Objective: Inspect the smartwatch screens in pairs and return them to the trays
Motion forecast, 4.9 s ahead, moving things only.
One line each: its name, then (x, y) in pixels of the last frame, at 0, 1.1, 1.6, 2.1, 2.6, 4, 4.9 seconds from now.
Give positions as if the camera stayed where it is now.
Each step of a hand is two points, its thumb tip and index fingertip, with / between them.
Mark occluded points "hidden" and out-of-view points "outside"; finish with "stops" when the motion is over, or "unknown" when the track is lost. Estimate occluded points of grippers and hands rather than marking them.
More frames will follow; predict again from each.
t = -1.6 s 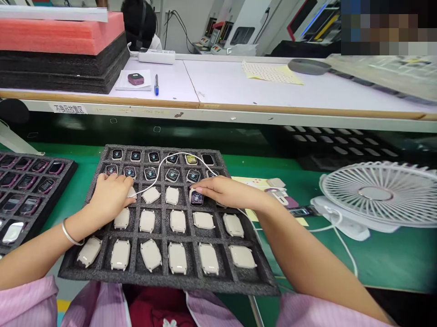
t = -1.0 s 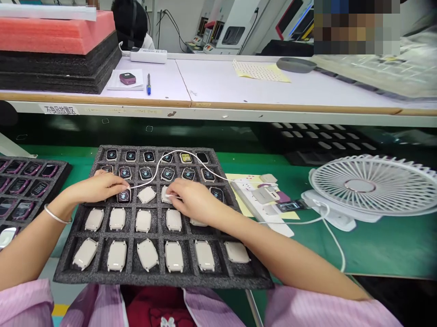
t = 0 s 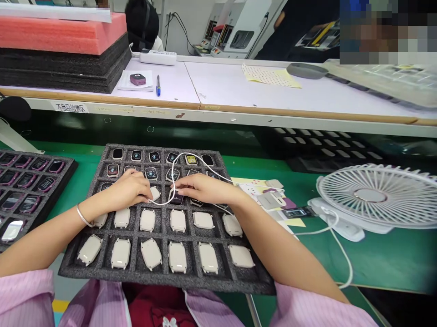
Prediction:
white charging cable: (178, 156) (184, 150) (185, 149) (184, 149) (184, 149) (173, 182) (172, 177)
white charging cable: (222, 209) (225, 211) (224, 210) (222, 210) (222, 209) (290, 283) (289, 273)
left hand: (150, 201)/(150, 202) (155, 183)/(154, 189) (153, 182)/(150, 192) (152, 184)/(154, 191) (152, 184)/(156, 192) (102, 224)/(104, 211) (100, 210)/(104, 212)
right hand: (178, 191)/(171, 194) (179, 198)/(171, 193) (184, 197)/(168, 189) (181, 198)/(170, 193) (176, 186)/(170, 195) (247, 228)/(238, 231) (240, 220)/(227, 220)

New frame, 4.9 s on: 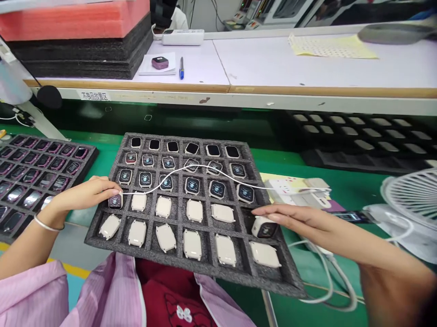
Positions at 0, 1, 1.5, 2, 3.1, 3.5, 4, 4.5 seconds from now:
white charging cable: (191, 165) (204, 152) (203, 152) hidden (198, 154) (206, 155) (212, 151) (210, 147)
white charging cable: (326, 277) (346, 281) (290, 280) (295, 285) (308, 266) (315, 274) (232, 201) (315, 241)
beige smartwatch: (115, 200) hidden hidden hidden (122, 188) stops
beige smartwatch: (264, 227) (260, 221) hidden hidden hidden hidden hidden (251, 203)
beige smartwatch: (139, 202) (139, 189) (139, 202) hidden (141, 202) hidden hidden hidden
left hand: (120, 192)/(122, 195) (143, 195)/(140, 191) (145, 195)/(142, 199) unknown
right hand: (268, 215)/(251, 214) (261, 209)/(250, 213) (228, 208)/(224, 208) (238, 219)/(224, 214) (226, 206)/(215, 210) (227, 206)/(217, 211) (226, 202)/(215, 203) (198, 211)/(194, 210)

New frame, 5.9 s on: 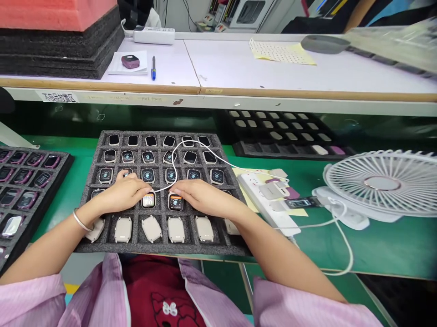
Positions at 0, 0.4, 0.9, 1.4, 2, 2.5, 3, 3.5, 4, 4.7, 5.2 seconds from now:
white charging cable: (183, 142) (180, 150) (171, 186) (171, 171) (169, 174) (174, 172) (184, 165) (185, 158) (182, 159) stops
white charging cable: (294, 242) (181, 186) (273, 285) (259, 293) (276, 297) (281, 298) (285, 294) (278, 273) (275, 294) (271, 294) (277, 240)
beige smartwatch: (233, 227) (233, 227) (233, 227) (233, 227) (240, 231) (242, 232) (239, 229) (244, 229) hidden hidden hidden
beige smartwatch: (204, 228) (204, 228) (204, 228) (204, 228) (204, 228) (204, 228) (204, 228) (204, 228) (212, 236) (206, 230) (207, 225)
left hand: (151, 188)/(149, 198) (126, 182)/(124, 183) (93, 238)/(95, 234) (95, 220)/(100, 213) (97, 220)/(102, 222) (114, 228)/(111, 229) (127, 230)/(127, 226) (123, 219)/(127, 217) (127, 222)/(126, 222) stops
right hand: (174, 190)/(171, 200) (186, 189)/(179, 192) (256, 232)/(247, 231) (233, 232)/(233, 228) (248, 221)/(241, 225) (245, 219)/(237, 223) (248, 217)/(242, 223) (259, 214)/(254, 220) (227, 232)/(220, 235) (217, 216)/(218, 228) (199, 234)/(199, 242)

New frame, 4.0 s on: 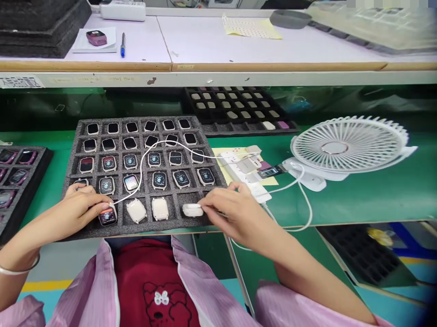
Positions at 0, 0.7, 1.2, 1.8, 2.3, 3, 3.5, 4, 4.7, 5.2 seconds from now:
white charging cable: (160, 142) (158, 142) (156, 144) (152, 145) (146, 146) (158, 151) (163, 146) (163, 144) (163, 141) (205, 215)
white charging cable: (242, 247) (242, 250) (243, 201) (241, 207) (205, 213) (241, 204) (245, 203) (244, 202) (231, 228) (270, 272)
beige smartwatch: (193, 210) (188, 206) (188, 202) stops
beige smartwatch: (136, 211) (136, 211) (136, 211) (136, 211) (133, 211) (136, 211) (137, 201) (136, 206) (135, 213) (133, 210)
left hand: (110, 207)/(111, 209) (111, 206)/(111, 211) (111, 207)/(112, 210) (111, 206)/(113, 211) (107, 206)/(113, 208) (135, 218)/(134, 221) (137, 206)/(138, 203) unknown
right hand: (203, 203)/(198, 208) (196, 192)/(198, 203) (178, 209)/(180, 217) (175, 197)/(171, 202) (131, 216)/(140, 206) (177, 201)/(177, 201) (171, 198)/(173, 206) (171, 197)/(173, 206) (177, 193)/(178, 202) (304, 258)/(308, 265)

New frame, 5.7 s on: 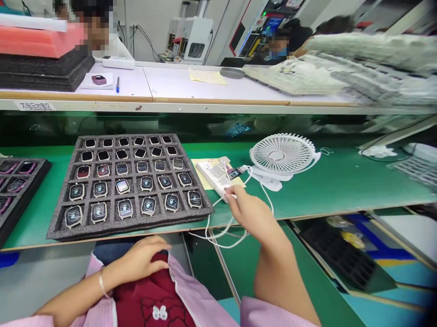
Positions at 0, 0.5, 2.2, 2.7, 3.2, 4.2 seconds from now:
black foam watch tray: (132, 180) (132, 180) (123, 196) (129, 200) (138, 197) (139, 200)
white charging cable: (229, 243) (208, 232) hidden hidden hidden hidden
beige smartwatch: (195, 198) (195, 198) (195, 198) (195, 198) (195, 198) (106, 142)
beige smartwatch: (171, 203) (171, 203) (171, 203) (171, 203) (171, 203) (117, 141)
left hand: (169, 265)/(173, 248) (119, 236)/(125, 235) unknown
right hand: (223, 193)/(223, 197) (198, 144)/(193, 138) (165, 122)/(157, 137) (208, 204)/(200, 198) (204, 163)/(188, 163) (113, 143)/(118, 140)

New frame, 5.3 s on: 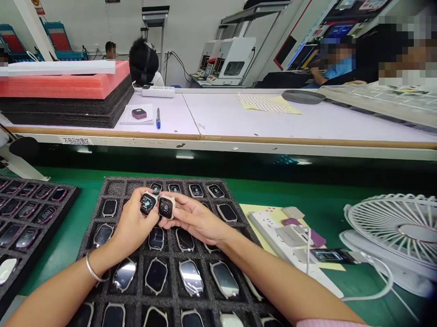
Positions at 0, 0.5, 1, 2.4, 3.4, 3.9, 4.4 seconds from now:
beige smartwatch: (147, 203) (148, 204) (148, 203) (148, 205) (149, 200) (157, 201) (157, 202)
beige smartwatch: (166, 207) (167, 207) (167, 207) (169, 207) (171, 202) (178, 198) (178, 198)
right hand: (173, 211)/(160, 195) (173, 210)/(159, 195) (173, 211)/(159, 196) (174, 211)/(161, 196) (175, 205)/(162, 191) (176, 204)/(170, 189) (174, 206)/(170, 191)

